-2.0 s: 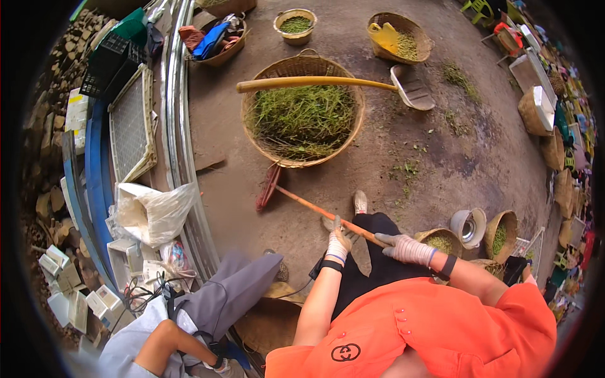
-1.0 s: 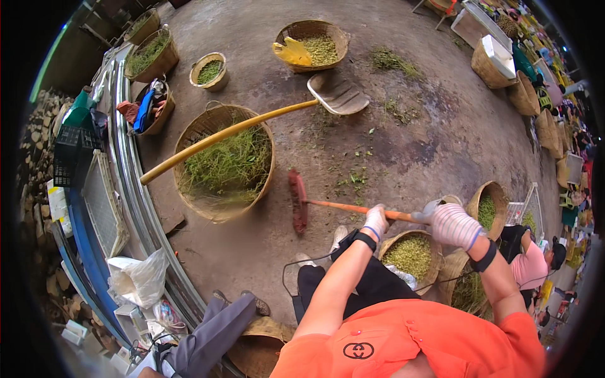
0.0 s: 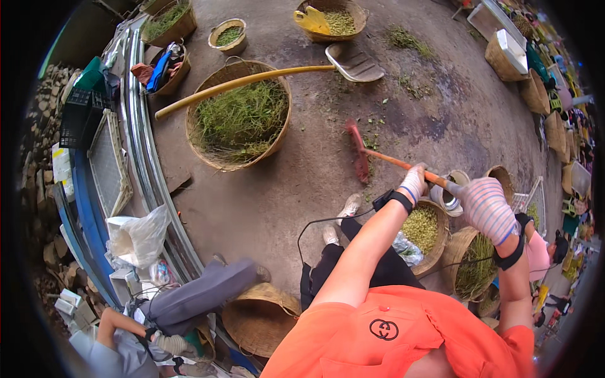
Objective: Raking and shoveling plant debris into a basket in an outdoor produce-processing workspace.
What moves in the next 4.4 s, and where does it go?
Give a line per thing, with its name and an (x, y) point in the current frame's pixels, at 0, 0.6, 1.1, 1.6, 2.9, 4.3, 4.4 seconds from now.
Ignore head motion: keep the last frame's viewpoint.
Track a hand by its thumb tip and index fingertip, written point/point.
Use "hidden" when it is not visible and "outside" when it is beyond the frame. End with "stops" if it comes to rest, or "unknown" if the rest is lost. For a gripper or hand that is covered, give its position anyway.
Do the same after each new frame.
red broom with long orange handle: (402, 164) (337, 179) (364, 123) (350, 129) (309, 65) (288, 85) (274, 88)
white scoop shovel with yellow handle: (276, 73) (276, 73) (276, 73) (267, 89) (273, 68) (301, 76) (298, 78)
left hand: (422, 162)/(424, 167) (370, 172)/(372, 177) (402, 136)/(403, 146) (196, 107)/(197, 126) (227, 24)/(224, 30) (253, 28)/(244, 33) (253, 31)/(244, 36)
right hand: (467, 196)/(451, 182) (423, 184)/(409, 173) (461, 176)/(455, 160) (420, 174)/(420, 167) (382, 86)/(388, 91) (367, 99)/(379, 104) (348, 98)/(359, 103)

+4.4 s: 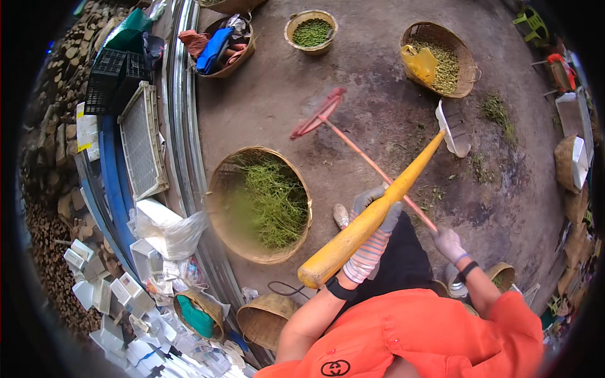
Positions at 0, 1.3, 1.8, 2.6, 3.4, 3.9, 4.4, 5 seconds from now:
red broom with long orange handle: (372, 164) (438, 177) (443, 170) (466, 242) (521, 218) (532, 115) (510, 153) (525, 146)
white scoop shovel with yellow handle: (404, 183) (461, 163) (497, 162) (431, 129) (418, 122) (447, 122) (460, 112) (477, 97)
left hand: (403, 207)/(387, 195) (416, 180)/(401, 165) (461, 159)/(448, 146) (308, 100)/(308, 94) (276, 134)/(281, 135) (318, 127)/(320, 131) unknown
right hand: (435, 232)/(440, 237) (459, 235)/(459, 242) (458, 237)/(456, 244) (465, 303)/(463, 311) (500, 305)/(494, 312) (527, 146)/(524, 153) (514, 213)/(511, 221) (515, 181)/(513, 187)

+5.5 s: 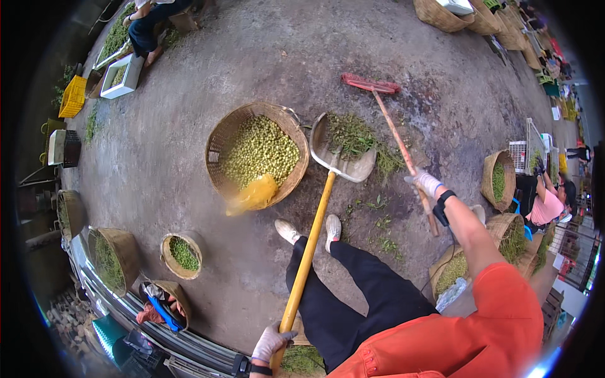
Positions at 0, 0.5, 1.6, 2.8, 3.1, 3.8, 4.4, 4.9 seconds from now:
red broom with long orange handle: (398, 138) (409, 199) (402, 111) (443, 178) (415, 230) (396, 244) (404, 270) (394, 311)
white scoop shovel with yellow handle: (314, 234) (319, 243) (317, 238) (322, 221) (292, 241) (293, 270) (339, 311) (350, 369)
left hand: (297, 331)/(291, 326) (306, 311)/(298, 311) (295, 320)/(290, 315) (271, 288)/(267, 283) (241, 304)/(238, 301) (266, 317)/(264, 312) (343, 331)/(337, 325) outside
right hand: (409, 183)/(411, 180) (440, 266)/(441, 261) (419, 162)/(423, 164) (428, 227)/(426, 227) (408, 288)/(410, 289) (398, 308)/(400, 306) (440, 317)/(440, 316) (440, 327)/(444, 321)

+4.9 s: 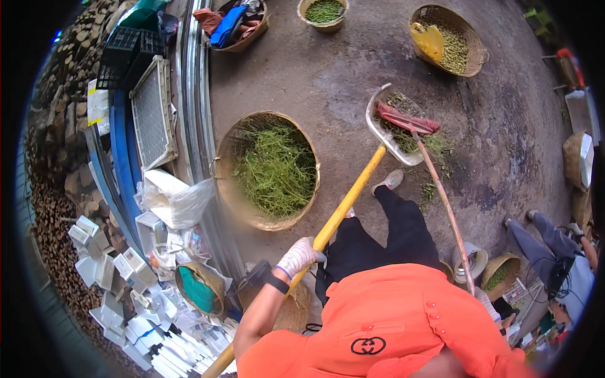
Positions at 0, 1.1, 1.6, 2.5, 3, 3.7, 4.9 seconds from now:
red broom with long orange handle: (444, 197) (337, 200) (346, 198) (343, 201) (395, 154) (415, 108) (467, 161)
white scoop shovel with yellow handle: (345, 203) (252, 264) (252, 264) (220, 271) (227, 234) (315, 147) (351, 110)
left hand: (324, 257)/(319, 251) (282, 304)/(280, 301) (274, 284)/(275, 284) (272, 326)/(263, 324) (271, 309)/(262, 304) (320, 240)/(309, 233) (329, 175)/(322, 171)
right hand: (458, 260)/(460, 261) (425, 255)/(433, 249) (436, 274)/(442, 273) (421, 297)/(428, 301) (414, 230)/(417, 239) (436, 168)/(438, 175) (455, 242)/(450, 251)

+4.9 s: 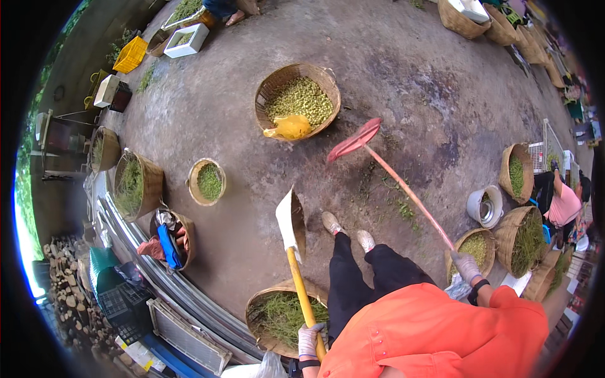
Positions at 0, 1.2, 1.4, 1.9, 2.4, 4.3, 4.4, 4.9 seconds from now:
red broom with long orange handle: (405, 187) (417, 145) (417, 153) (402, 126) (349, 72) (423, 197) (425, 196) (417, 104)
white scoop shovel with yellow handle: (297, 274) (273, 230) (273, 193) (272, 213) (270, 234) (272, 245) (272, 248) (270, 251)
left hand: (324, 325)/(319, 326) (284, 290)/(279, 294) (282, 279)/(277, 284) (273, 262)/(267, 267) (277, 281)/(272, 286) (256, 252)/(248, 251) stops
right hand: (451, 253)/(455, 257) (433, 200)/(431, 210) (430, 208)/(427, 220) (425, 193)/(426, 207) (382, 107)/(387, 118) (438, 265)/(433, 276) (442, 267)/(438, 279) (425, 152)/(423, 161)

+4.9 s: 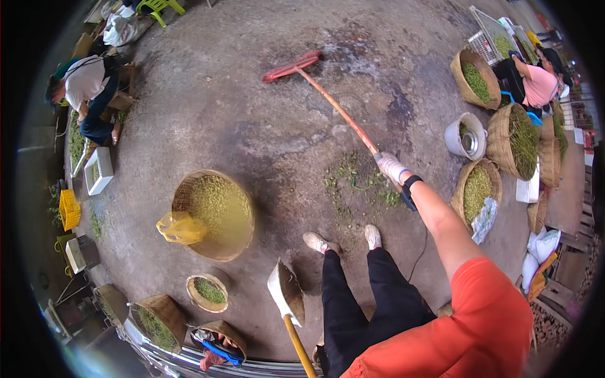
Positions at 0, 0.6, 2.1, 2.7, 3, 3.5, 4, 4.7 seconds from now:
red broom with long orange handle: (337, 108) (391, 208) (281, 86) (316, 146) (375, 212) (348, 204) (424, 206) (431, 256)
white scoop shovel with yellow handle: (296, 340) (291, 339) (286, 315) (287, 335) (285, 338) (290, 343) (303, 347) (315, 325)
left hand: (284, 351)/(278, 352) (299, 350)/(293, 351) (327, 348)/(329, 351) (321, 367)/(319, 369) (313, 375)/(312, 377) outside outside (319, 366)/(313, 367)
right hand: (378, 158)/(381, 170) (442, 283)/(448, 281) (382, 113)/(386, 119) (384, 181)/(394, 187) (442, 272)/(451, 280) (405, 247)/(411, 246) (461, 261)/(459, 262) (447, 310)/(443, 314)

